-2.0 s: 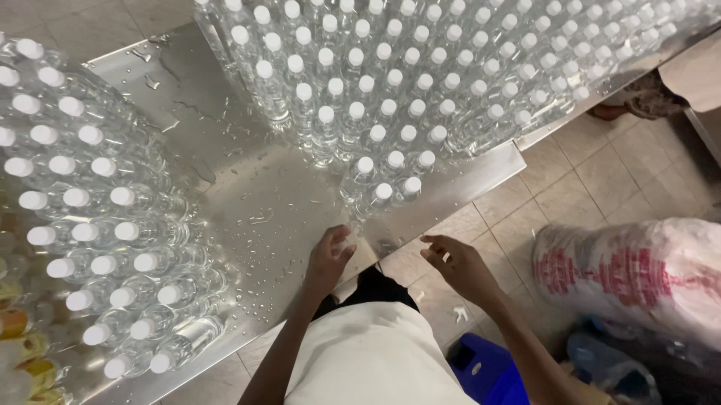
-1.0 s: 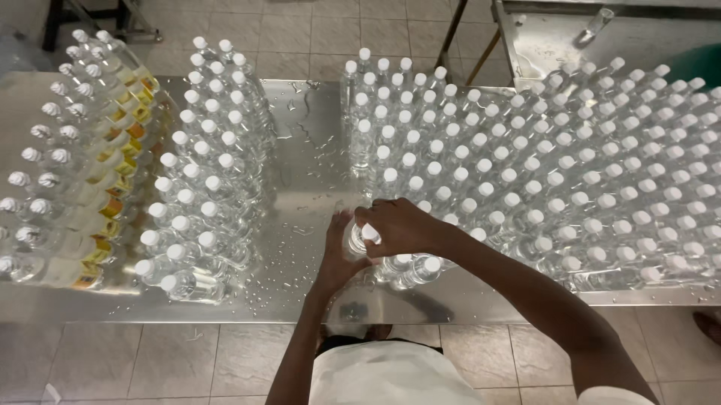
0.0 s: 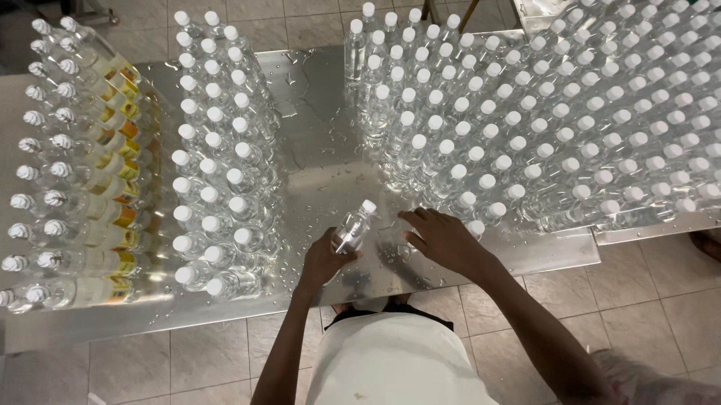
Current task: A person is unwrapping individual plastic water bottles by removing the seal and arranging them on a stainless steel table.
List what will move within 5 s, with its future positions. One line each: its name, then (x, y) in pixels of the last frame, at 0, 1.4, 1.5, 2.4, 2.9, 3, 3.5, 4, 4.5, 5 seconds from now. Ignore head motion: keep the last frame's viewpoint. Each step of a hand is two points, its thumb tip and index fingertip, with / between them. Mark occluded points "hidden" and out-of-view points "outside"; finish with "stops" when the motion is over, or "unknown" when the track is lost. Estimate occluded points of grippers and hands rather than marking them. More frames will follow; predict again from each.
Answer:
clear water bottle with white cap: (354, 228) (357, 272) (358, 269) (343, 274) (269, 292) (257, 293) (249, 277) stops
clear water bottle with white cap: (432, 231) (432, 231) (432, 231) (432, 231) (432, 231) (432, 231) (432, 231) (432, 231) (432, 232) (397, 249)
left hand: (360, 256)/(344, 236) (349, 300)/(352, 264) (351, 299)/(354, 264) (336, 283)/(333, 261) (305, 300)/(262, 289) (290, 307)/(245, 302) (275, 301)/(223, 301) (275, 312)/(257, 313) (357, 277)/(347, 264) (407, 278)/(380, 228)
right hand: (404, 234)/(403, 221) (388, 272)/(387, 255) (391, 266)/(382, 252) (370, 244)/(384, 257) (262, 287)/(269, 272) (250, 291)/(257, 275) (258, 286)/(249, 258) (363, 258)/(363, 243) (435, 232)/(448, 218) (402, 254)/(407, 237)

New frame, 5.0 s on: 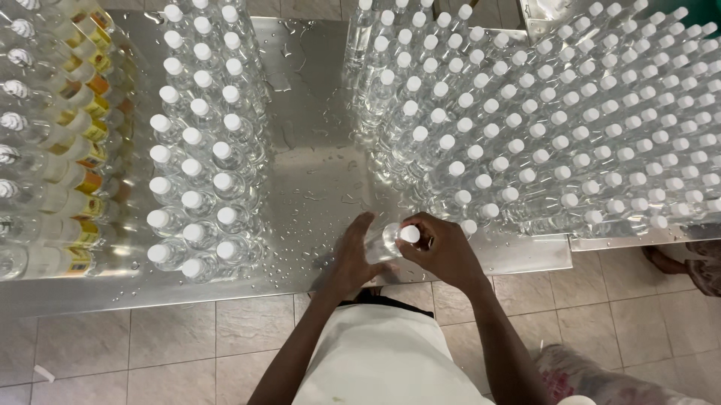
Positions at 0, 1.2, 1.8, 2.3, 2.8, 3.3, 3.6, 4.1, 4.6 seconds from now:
clear water bottle with white cap: (393, 240) (343, 238) (332, 229) (320, 233) (309, 234) (310, 230) (310, 230) (314, 225) (321, 224)
left hand: (397, 269)/(373, 217) (345, 265)/(328, 243) (348, 257)/(326, 230) (342, 255)/(316, 229) (336, 256)/(304, 235) (338, 256)/(310, 230) (339, 257)/(310, 225) (332, 250)/(309, 242) (336, 250)/(315, 235)
right hand: (397, 245)/(403, 229) (363, 210)/(352, 207) (363, 215)/(352, 211) (376, 223)/(367, 212) (376, 226)/(372, 214) (373, 245)/(371, 234) (375, 248)/(372, 238) (380, 257)/(377, 246) (383, 259)/(380, 245)

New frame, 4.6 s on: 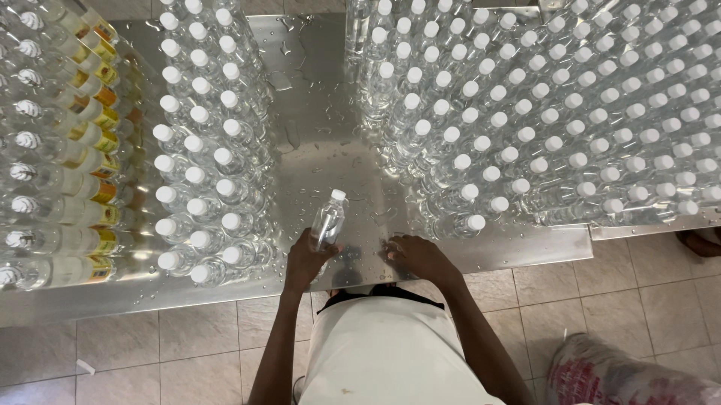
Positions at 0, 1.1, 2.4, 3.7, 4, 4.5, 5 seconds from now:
clear water bottle with white cap: (328, 223) (343, 216) (342, 225) (372, 261) (386, 261) (423, 294) (427, 236)
left hand: (343, 248)/(322, 234) (359, 246)/(333, 221) (357, 251)/(337, 219) (366, 289)/(368, 249) (374, 285)/(378, 247) (393, 323)/(435, 284) (429, 271)/(408, 232)
right hand: (392, 256)/(388, 241) (394, 232)/(389, 216) (404, 250)/(400, 233) (414, 268)/(403, 243) (417, 264)/(435, 258) (474, 326)/(472, 279) (449, 201)/(472, 215)

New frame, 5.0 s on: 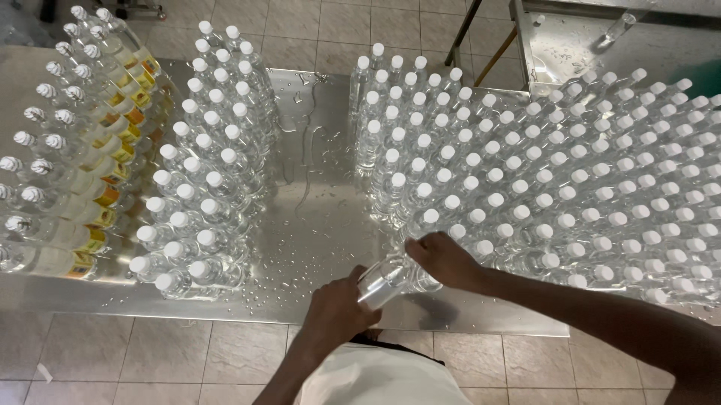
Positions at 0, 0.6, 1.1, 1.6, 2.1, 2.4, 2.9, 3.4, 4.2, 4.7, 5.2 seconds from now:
clear water bottle with white cap: (385, 281) (324, 201) (288, 75) (272, 59) stops
clear water bottle with white cap: (358, 90) (358, 90) (358, 90) (358, 90) (358, 90) (351, 101) (310, 169) (330, 223) (332, 214) (332, 235) (336, 268)
left hand: (379, 316)/(367, 275) (335, 226)/(301, 189) (320, 259)/(300, 228) (322, 256)/(317, 234) (317, 260)/(319, 239) (314, 257)/(318, 235) (325, 208)/(286, 155) (342, 239)/(326, 228) (336, 242)/(328, 212) (334, 267)/(332, 219) (322, 300)/(338, 261)
right hand: (409, 250)/(429, 267) (324, 177)/(328, 173) (277, 55)/(287, 51) (256, 38)/(265, 36) (359, 58)/(371, 58) (355, 79)/(360, 69) (322, 146)/(324, 134) (403, 185)/(403, 166) (363, 192)/(355, 169) (352, 212)/(385, 223) (372, 260)/(382, 250)

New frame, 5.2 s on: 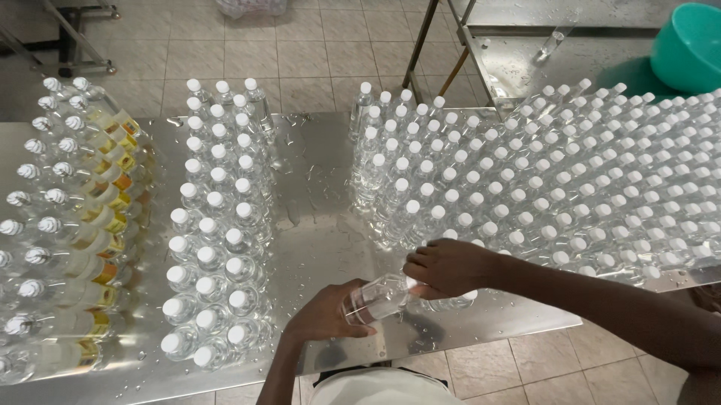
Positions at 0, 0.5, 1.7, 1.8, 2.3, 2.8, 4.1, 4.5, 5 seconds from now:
clear water bottle with white cap: (377, 299) (379, 333) (295, 155) (285, 141) (269, 129) stops
clear water bottle with white cap: hidden hidden hidden hidden hidden (367, 178) (379, 297) (359, 319) (327, 286)
left hand: (374, 333)/(376, 292) (353, 365)/(379, 352) (340, 276)/(309, 249) (342, 287)/(318, 261) (347, 297)/(332, 267) (358, 294)/(345, 266) (411, 321)/(373, 275) (386, 345)/(356, 295) (346, 303)/(323, 291)
right hand: (411, 285)/(417, 273) (420, 346)/(412, 301) (289, 144)/(297, 130) (278, 131)/(286, 120) (264, 116)/(265, 102) (372, 170)/(373, 157) (457, 297)/(444, 271) (404, 332)/(377, 301) (430, 311)/(423, 285)

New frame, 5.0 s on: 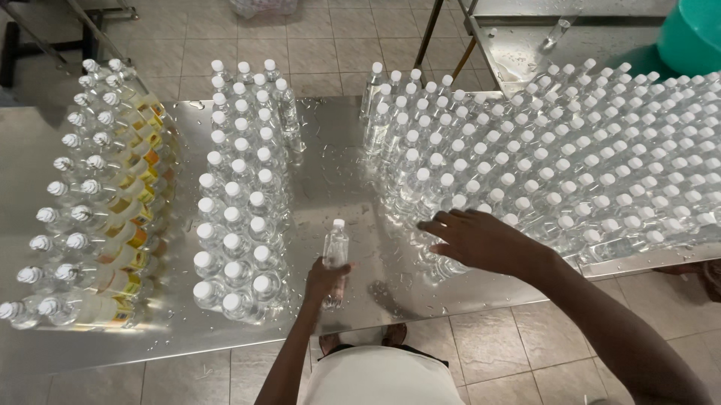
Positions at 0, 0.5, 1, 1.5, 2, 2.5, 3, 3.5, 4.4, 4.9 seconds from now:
clear water bottle with white cap: (336, 251) (348, 246) (374, 265) (385, 262) (394, 272) (393, 298) (381, 259) (324, 168) (292, 129) (292, 129)
clear water bottle with white cap: (379, 106) (379, 106) (379, 106) (379, 106) (379, 106) (379, 106) (379, 106) (379, 106) (376, 130) (359, 165)
left hand: (354, 264)/(332, 257) (365, 268)/(350, 256) (383, 296)/(374, 260) (382, 294)/(384, 260) (390, 300)/(391, 265) (379, 325)/(403, 296) (372, 276)/(362, 243) (354, 267)/(316, 232) (348, 302)/(329, 275) (363, 259)/(336, 229)
right hand: (431, 250)/(425, 230) (424, 247)/(421, 235) (407, 251)/(399, 233) (411, 247)/(415, 239) (414, 243)/(440, 259) (421, 295)/(424, 263) (393, 225)/(406, 235) (310, 154)/(315, 143) (372, 112)/(378, 103) (369, 162)/(369, 146)

